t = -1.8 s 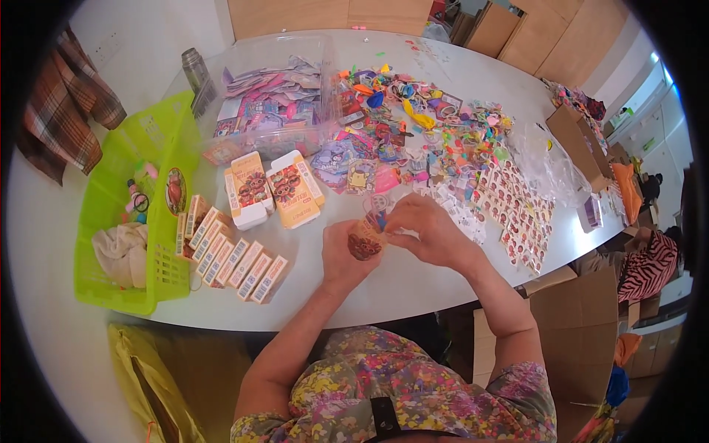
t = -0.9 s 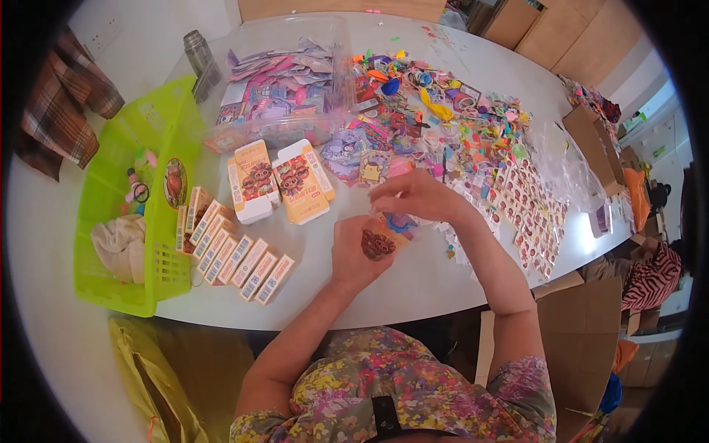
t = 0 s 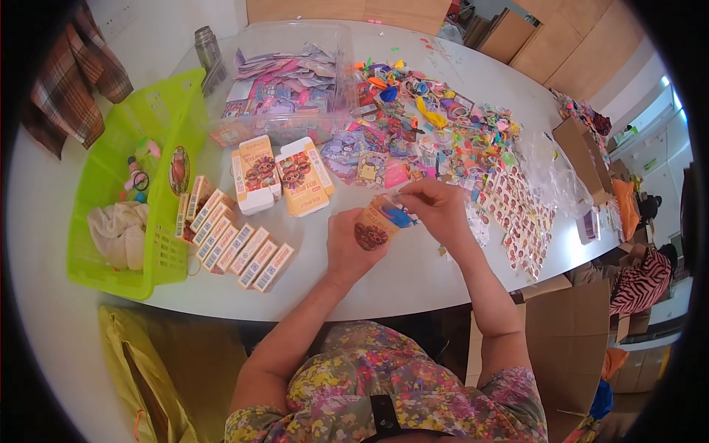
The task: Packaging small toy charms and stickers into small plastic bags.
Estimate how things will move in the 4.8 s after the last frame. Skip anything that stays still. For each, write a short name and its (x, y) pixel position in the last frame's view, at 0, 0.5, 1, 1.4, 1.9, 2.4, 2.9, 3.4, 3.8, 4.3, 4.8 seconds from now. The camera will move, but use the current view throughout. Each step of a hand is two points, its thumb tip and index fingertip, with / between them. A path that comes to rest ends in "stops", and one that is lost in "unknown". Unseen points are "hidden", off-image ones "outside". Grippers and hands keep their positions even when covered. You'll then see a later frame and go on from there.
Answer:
small orange printed carton: (373, 229) (376, 230) (372, 228) (371, 227) (371, 228) (370, 230) (369, 230) (373, 290) (367, 311) (363, 314) (365, 318)
left hand: (384, 241)/(360, 211) (383, 242)/(367, 212) (381, 240)/(363, 211) (383, 239)/(360, 211) (383, 239)/(361, 211) (383, 238)/(363, 212) (385, 239)/(360, 210) (369, 294)/(349, 262) (357, 319)/(343, 286) (353, 322)/(349, 293) (348, 307)/(346, 291)
right hand: (403, 200)/(402, 193) (408, 203)/(404, 195) (399, 216)/(398, 197) (401, 218)/(399, 207) (398, 218)/(397, 208) (384, 229)/(384, 218) (387, 234)/(390, 207) (385, 276)/(394, 252) (379, 304)/(383, 282) (378, 299)/(373, 292) (376, 299)/(375, 291)

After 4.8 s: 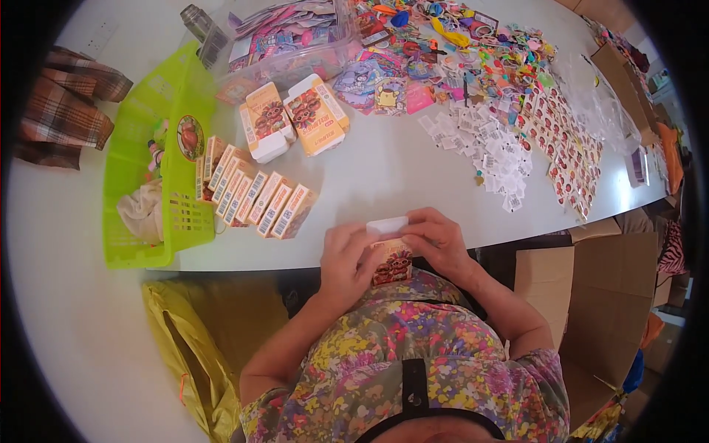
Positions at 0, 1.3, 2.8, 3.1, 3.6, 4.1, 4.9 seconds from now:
small orange printed carton: (391, 260) (384, 264) (310, 210) (306, 217) stops
small orange printed carton: (315, 114) (315, 114) (323, 110) (350, 110) (382, 221) (388, 233) (406, 263)
left hand: (377, 249)/(372, 230) (384, 268)/(381, 251) (327, 234)/(324, 211) (360, 247)/(352, 228) (407, 253)/(415, 201) (398, 237)/(392, 215) (398, 242)/(395, 230)
right hand: (406, 238)/(405, 229) (408, 260)/(402, 252) (343, 119)/(355, 117) (379, 119)/(380, 123) (424, 210)/(430, 200) (408, 222)/(408, 227) (420, 233)/(418, 230)

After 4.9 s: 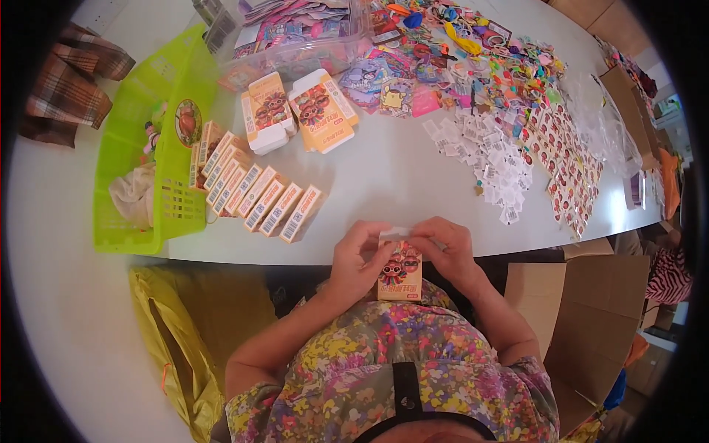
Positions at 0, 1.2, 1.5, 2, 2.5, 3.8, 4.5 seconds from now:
small orange printed carton: (400, 269) (410, 256) (385, 216) (396, 194) (409, 193) (389, 178) (389, 184)
card with yellow cartoon figure: (395, 96) (395, 96) (395, 96) (395, 96) (395, 96) (425, 135) (404, 161)
small white sachet: hidden hidden hidden (443, 138) (422, 177) hidden hidden
left hand: (393, 246)/(390, 234) (385, 256)/(388, 226) (408, 240)/(386, 185) (405, 219)/(380, 170) (414, 210)/(398, 167) (407, 194)/(375, 160) (402, 199)/(375, 165)
right hand: (415, 239)/(413, 235) (427, 242)/(423, 234) (417, 203)/(415, 199) (452, 146)/(453, 138) (437, 179)/(434, 175) (454, 124)/(457, 118) (431, 172)/(423, 164)

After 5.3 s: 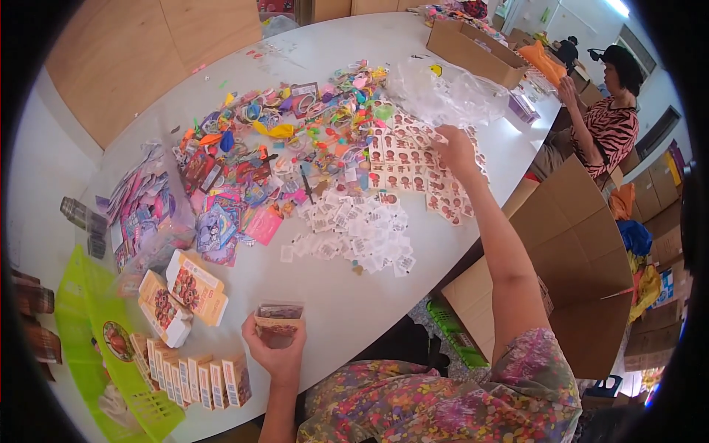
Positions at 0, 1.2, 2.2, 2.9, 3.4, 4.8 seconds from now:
small orange printed carton: (278, 328) (278, 322) (278, 317) (286, 311) (282, 319) (339, 370)
small cartoon sticker: (436, 138) (429, 136) (406, 152) (292, 301) hidden hidden
left hand: (300, 325)/(256, 311) (300, 323)/(256, 310) (300, 319)/(258, 307) (305, 310)/(263, 305) (306, 315)/(260, 310) (319, 359)/(314, 355)
right hand: (435, 141)/(437, 132) (435, 141)/(435, 139) (421, 150)/(418, 140) (310, 286)/(304, 286) (288, 308)/(284, 292) (340, 347)/(337, 345)

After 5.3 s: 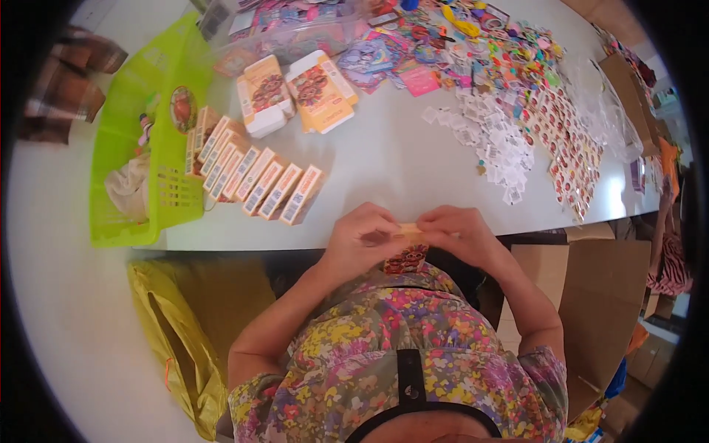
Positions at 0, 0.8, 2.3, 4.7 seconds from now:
small orange printed carton: (405, 249) (319, 194) hidden hidden
small orange printed carton: (320, 90) (325, 91) hidden (392, 206)
left hand: (397, 239)/(395, 231) (325, 229)/(334, 215) unknown
right hand: (423, 240)/(424, 234) (355, 109)/(366, 83) (253, 149)/(247, 125) (425, 212)/(433, 207)

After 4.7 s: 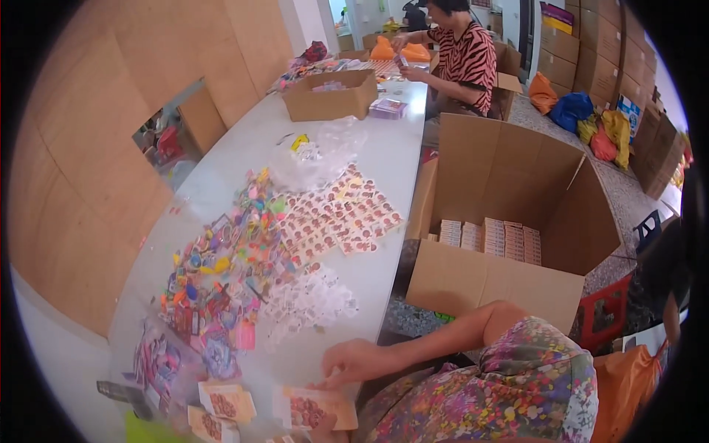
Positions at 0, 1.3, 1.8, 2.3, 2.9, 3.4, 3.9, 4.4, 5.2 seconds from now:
small orange printed carton: (314, 409) (351, 405) (363, 407) (365, 415) (371, 412) (297, 388) (308, 381) stops
small white sachet: hidden hidden hidden hidden hidden hidden (287, 277) (297, 366) hidden
left hand: (336, 410)/(315, 400) (340, 408)/(327, 400) (339, 406)/(332, 403) (337, 413)/(334, 409) (355, 416)/(344, 406) (324, 381)/(280, 379) (328, 376)/(286, 378) (326, 368)/(287, 370) (323, 373)/(286, 378)
right hand: (333, 385)/(335, 375) (331, 387)/(329, 386) (349, 390)/(348, 390) (346, 398)/(347, 401) (368, 398)/(355, 398) (305, 309)/(301, 297) (298, 276)/(297, 275) (303, 362)/(304, 360) (292, 287)/(291, 283)

